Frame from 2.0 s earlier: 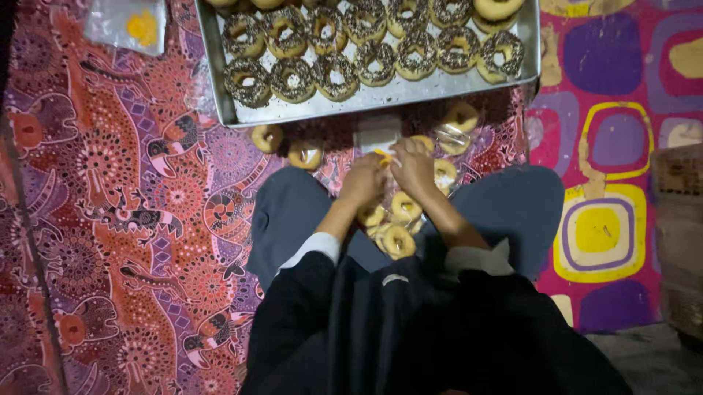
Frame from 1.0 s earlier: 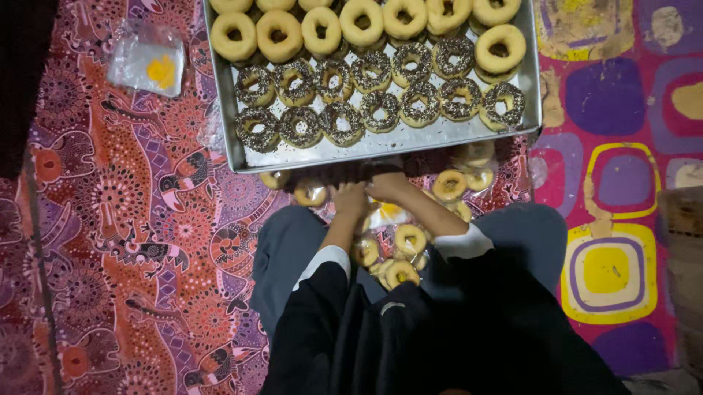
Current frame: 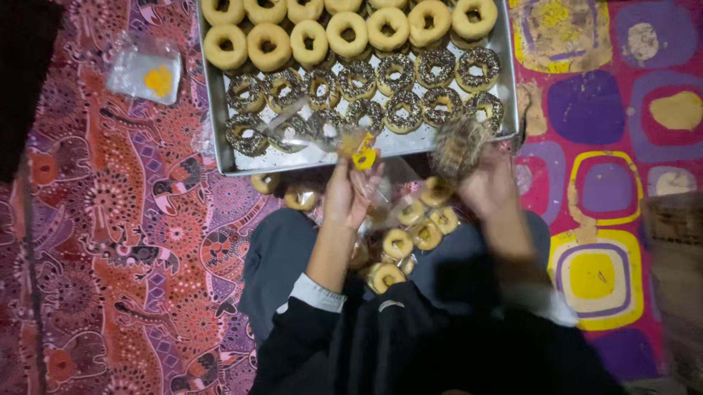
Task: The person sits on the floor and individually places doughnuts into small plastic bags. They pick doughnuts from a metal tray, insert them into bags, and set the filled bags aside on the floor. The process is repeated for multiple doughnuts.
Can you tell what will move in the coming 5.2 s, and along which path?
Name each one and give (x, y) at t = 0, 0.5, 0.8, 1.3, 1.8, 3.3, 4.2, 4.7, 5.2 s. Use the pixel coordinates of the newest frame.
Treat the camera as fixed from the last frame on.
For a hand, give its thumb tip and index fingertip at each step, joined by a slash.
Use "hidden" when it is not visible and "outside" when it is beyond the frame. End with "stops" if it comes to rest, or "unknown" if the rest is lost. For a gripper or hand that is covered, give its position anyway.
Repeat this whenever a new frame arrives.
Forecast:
chocolate sprinkle doughnut: (458, 149) (395, 227) (387, 225) (374, 230) (398, 279) (438, 203) stops
chocolate sprinkle doughnut: (248, 134) (248, 134) (248, 134) (248, 134) (248, 134) (248, 134) (230, 147) (296, 220) (347, 229)
clear bag with yellow logo: (361, 157) (383, 196) (379, 202) (373, 229) (398, 279) (438, 203) stops
clear bag with yellow logo: hidden hidden hidden hidden hidden (374, 216) (231, 230) (278, 206) (333, 205)
left hand: (342, 150)/(363, 139) (337, 184)/(356, 158) (378, 204)/(371, 178) (381, 241)/(358, 202) (390, 263)/(397, 260) (369, 224)/(354, 190) (209, 226)/(220, 207) (258, 207)/(278, 192) (341, 202)/(349, 194)
right hand: (483, 141)/(466, 124) (423, 218)/(414, 196) (405, 223)/(408, 194) (379, 220)/(376, 213) (417, 245)/(416, 235) (397, 190)/(399, 180) (256, 173)/(255, 115) (339, 236)/(356, 184) (369, 237)/(418, 179)

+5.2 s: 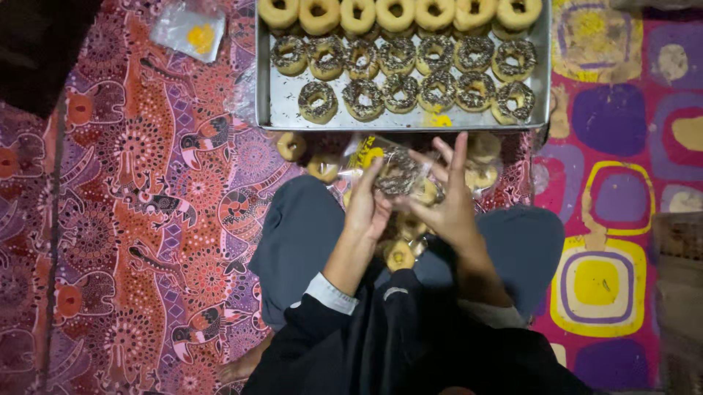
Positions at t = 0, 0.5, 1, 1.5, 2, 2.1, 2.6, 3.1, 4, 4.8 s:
chocolate sprinkle doughnut: (398, 174) (398, 184) (410, 228) (359, 216) (324, 207) (327, 239) (406, 254) (406, 254) hidden hidden
clear bag with yellow logo: (376, 163) (393, 181) (405, 221) (362, 215) (326, 210) (327, 241) (406, 254) (406, 254) hidden hidden
clear bag with yellow logo: (439, 120) (439, 120) (439, 120) (439, 120) (439, 120) (439, 120) (439, 120) (381, 211) (329, 227) (356, 228)
left hand: (381, 164)/(388, 159) (388, 175)/(395, 174) (387, 197)/(401, 196) (428, 274)/(437, 259) (315, 235)/(314, 231) (313, 257)/(306, 250) (384, 224)/(381, 202) (383, 166)/(397, 164) (314, 199)/(310, 199) (336, 189)/(350, 186)
right hand: (406, 199)/(466, 140) (405, 199)/(449, 141) (422, 200)/(413, 181) (432, 270)/(419, 252) (355, 219)/(352, 215) (346, 242)/(347, 242) (451, 174)/(460, 163) (401, 237)/(391, 218) (339, 212)/(343, 211) (362, 219)/(351, 217)

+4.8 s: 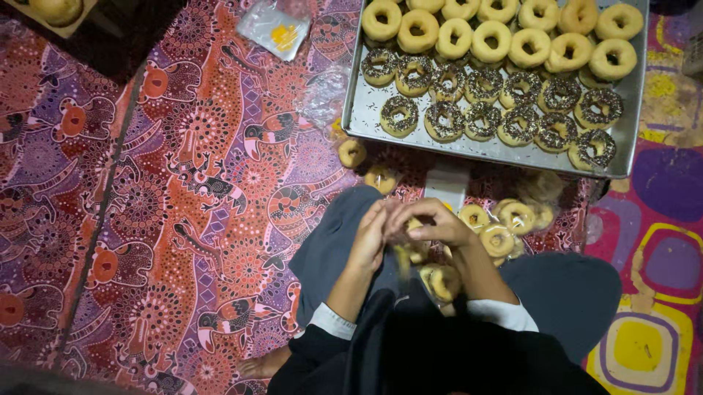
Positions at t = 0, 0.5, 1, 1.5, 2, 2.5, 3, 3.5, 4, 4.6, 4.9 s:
chocolate sprinkle doughnut: (399, 115) (399, 115) (412, 155) (412, 177) (434, 251) (456, 299) (408, 255) (372, 222) (450, 264) hidden hidden
clear bag with yellow logo: (402, 244) (343, 182) (343, 153) (411, 178) (441, 250) (467, 297) (419, 256) (381, 224) (453, 263) hidden hidden
clear bag with yellow logo: hidden hidden hidden hidden hidden hidden hidden hidden hidden (435, 224) (363, 185)
left hand: (386, 202)/(400, 202) (322, 172)/(340, 159) (326, 160)/(347, 143) (414, 185)/(401, 170) (423, 216)/(434, 210) (454, 260)/(458, 242) (463, 299)/(464, 291) (359, 246)/(352, 246) (406, 255)/(397, 235) (425, 212)/(419, 188) (346, 182)/(366, 177)
right hand: (415, 235)/(401, 232) (404, 203)/(398, 184) (412, 181)/(462, 108) (429, 211)/(483, 166) (468, 222)/(463, 201) (474, 270)/(473, 245) (464, 290)/(450, 243) (398, 237)/(395, 234) (449, 263)/(459, 237) (423, 210)/(433, 215) (391, 235)/(382, 213)

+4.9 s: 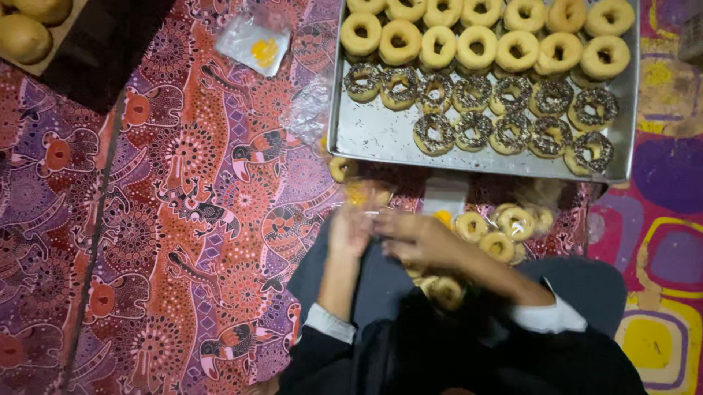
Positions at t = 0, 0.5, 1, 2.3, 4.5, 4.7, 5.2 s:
chocolate sprinkle doughnut: (362, 81) (381, 160) (398, 194) hidden (469, 240) (530, 230) (522, 223)
clear bag with yellow logo: (360, 199) (325, 187) (396, 190) (442, 275) (469, 240) (529, 230) (522, 223)
left hand: (344, 195)/(364, 188) (308, 187)/(329, 169) (399, 191)/(397, 178) (429, 271)/(433, 265) (409, 265)/(405, 243) (424, 218)/(419, 211) (423, 210)/(414, 203)
right hand: (390, 250)/(380, 229) (388, 184)/(407, 114) (417, 224)/(463, 179) (496, 249)/(498, 233) (474, 248)/(479, 235) (527, 225)/(544, 209) (435, 234)/(454, 209)

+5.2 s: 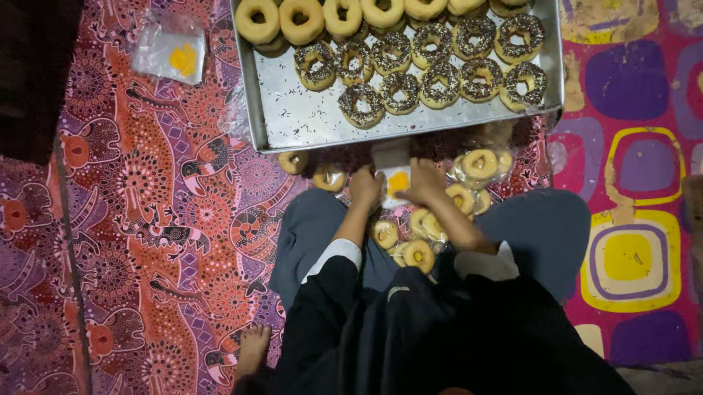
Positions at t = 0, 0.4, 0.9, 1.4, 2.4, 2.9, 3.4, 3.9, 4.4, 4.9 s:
chocolate sprinkle doughnut: (361, 105) (361, 105) (361, 105) (361, 105) (472, 79) (410, 184) (406, 202) (384, 185) (405, 238) (399, 269)
clear bag with yellow logo: hidden hidden hidden (399, 183) (293, 188) (347, 162) (347, 166) (376, 172) (404, 232) (399, 260)
left hand: (382, 172)/(372, 167) (383, 178)/(374, 165) (389, 184)/(375, 176) (386, 183)/(364, 165) (269, 189)/(288, 171) (320, 166)/(342, 144) (360, 174)/(359, 155) (384, 184)/(390, 172) (384, 213)/(398, 207) (392, 243)/(396, 240)
right hand: (398, 194)/(413, 163) (405, 196)/(416, 159) (395, 167)/(402, 165) (386, 168)/(392, 177) (471, 109)/(488, 21) (415, 208)/(477, 153) (412, 222)/(462, 165) (399, 221)/(451, 175) (419, 222)/(413, 207) (423, 250)/(416, 231)

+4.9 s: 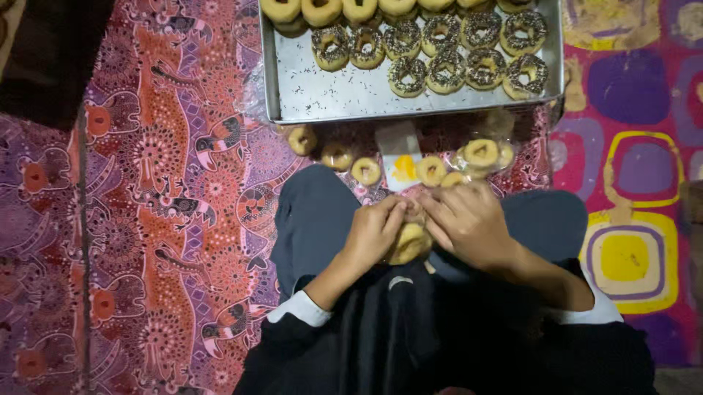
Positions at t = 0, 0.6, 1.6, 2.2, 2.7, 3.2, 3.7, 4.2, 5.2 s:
chocolate sprinkle doughnut: (408, 240) (415, 240) (493, 182) (509, 189) hidden hidden hidden hidden hidden
chocolate sprinkle doughnut: (331, 47) (331, 47) (331, 47) (331, 47) (331, 47) (331, 47) (321, 54) (395, 168) (442, 248)
clear bag with yellow logo: (408, 234) (414, 238) (493, 182) (509, 189) hidden hidden hidden hidden hidden
clear bag with yellow logo: hidden hidden (410, 167) (410, 167) (405, 181) (396, 173) (279, 157) (350, 153) (441, 244)
left hand: (404, 210)/(407, 210) (385, 220)/(416, 214) (401, 184)/(388, 160) (396, 189)/(384, 166) (401, 192)/(385, 170) (389, 179)/(351, 163) (268, 158)/(289, 141) (356, 150)/(363, 140) (427, 228)/(430, 227)
right hand: (432, 218)/(428, 198) (408, 250)/(403, 239) (483, 175)/(498, 154) (449, 183)/(455, 158) (405, 167)/(408, 168) (392, 184)/(391, 177) (325, 84)/(336, 20) (399, 192)/(455, 133) (445, 226)/(440, 211)

